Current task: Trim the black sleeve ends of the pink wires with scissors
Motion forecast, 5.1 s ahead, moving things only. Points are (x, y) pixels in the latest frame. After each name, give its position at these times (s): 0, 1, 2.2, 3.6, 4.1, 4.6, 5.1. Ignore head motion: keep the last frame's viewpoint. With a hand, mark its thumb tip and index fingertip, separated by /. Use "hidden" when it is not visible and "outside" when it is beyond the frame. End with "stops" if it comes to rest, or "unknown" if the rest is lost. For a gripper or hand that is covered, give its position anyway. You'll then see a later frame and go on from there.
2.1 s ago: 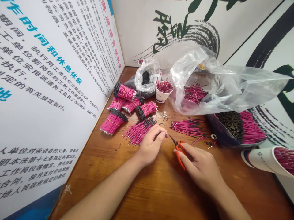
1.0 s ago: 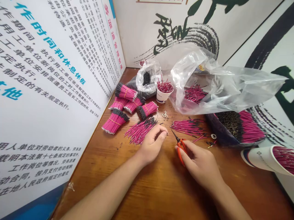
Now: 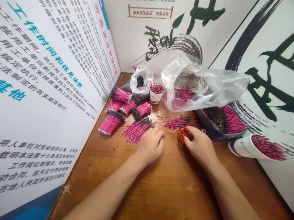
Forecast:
orange-handled scissors: (183, 132) (182, 131) (179, 134) (174, 138) stops
pink wire with black sleeve: hidden hidden (174, 132) (165, 124) stops
left hand: (161, 139)/(164, 141) (161, 139)/(164, 143) (172, 136)/(175, 137) (163, 123)/(165, 127) stops
right hand: (184, 135)/(182, 133) (184, 134)/(183, 134) (176, 138)/(175, 133) (172, 141)/(174, 145) (172, 141)/(174, 144) (173, 141)/(174, 144) (174, 141)/(177, 145)

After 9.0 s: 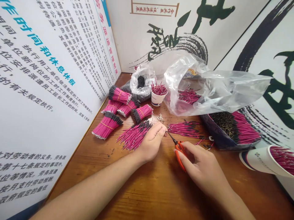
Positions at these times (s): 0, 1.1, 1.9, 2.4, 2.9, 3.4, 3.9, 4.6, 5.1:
orange-handled scissors: (178, 147) (178, 146) (178, 146) (178, 146) (180, 145) (186, 140) (194, 137) (190, 137) (185, 147)
pink wire with black sleeve: (167, 131) (167, 131) (166, 131) (166, 131) (166, 131) (157, 127) hidden hidden hidden
left hand: (166, 127)/(165, 137) (166, 128)/(166, 137) (166, 127)/(164, 137) (165, 127)/(164, 137) (165, 127)/(164, 137) (158, 134)/(156, 135) (166, 156)/(165, 159) (166, 157)/(165, 159) (170, 158)/(175, 156)
right hand: (177, 152)/(178, 155) (177, 152)/(178, 153) (176, 152)/(179, 155) (177, 152)/(179, 156) (179, 150)/(180, 154) (185, 144)/(184, 147) (195, 141)/(191, 138) (193, 140)/(188, 137) (183, 150)/(183, 149)

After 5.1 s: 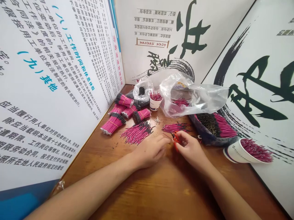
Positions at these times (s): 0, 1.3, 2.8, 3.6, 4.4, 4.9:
pink wire with black sleeve: (170, 139) (168, 138) (162, 128) stops
left hand: (164, 148)/(169, 147) (167, 139)/(168, 141) (161, 128)/(163, 132) stops
right hand: (174, 142)/(175, 141) (172, 143)/(175, 149) (169, 143)/(177, 151) stops

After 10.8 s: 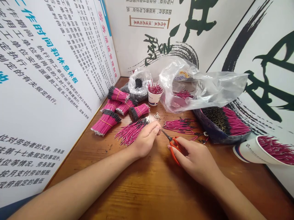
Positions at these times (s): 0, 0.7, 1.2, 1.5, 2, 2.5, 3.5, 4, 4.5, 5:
orange-handled scissors: (172, 142) (173, 143) (173, 141) (173, 141) (183, 134) (187, 129) (182, 134) (182, 134) (179, 140) (174, 140)
pink wire with black sleeve: (160, 129) (160, 129) (160, 128) (160, 128) (155, 135) (151, 141) (171, 136) (171, 134) (174, 138) (162, 127)
left hand: (161, 125)/(158, 135) (161, 125)/(158, 135) (161, 125)/(158, 136) (160, 125)/(158, 135) (171, 142)/(168, 146) (172, 154)/(170, 155) (169, 152)/(168, 153) (169, 152)/(167, 153) (169, 148)/(173, 146) (163, 129)/(162, 131)
right hand: (171, 147)/(178, 154) (172, 146)/(179, 154) (172, 146)/(179, 153) (172, 145)/(179, 153) (180, 139)/(186, 146) (189, 134)/(187, 133) (184, 137)/(183, 137) (184, 137)/(183, 137) (180, 144)/(177, 145) (173, 144)/(174, 147)

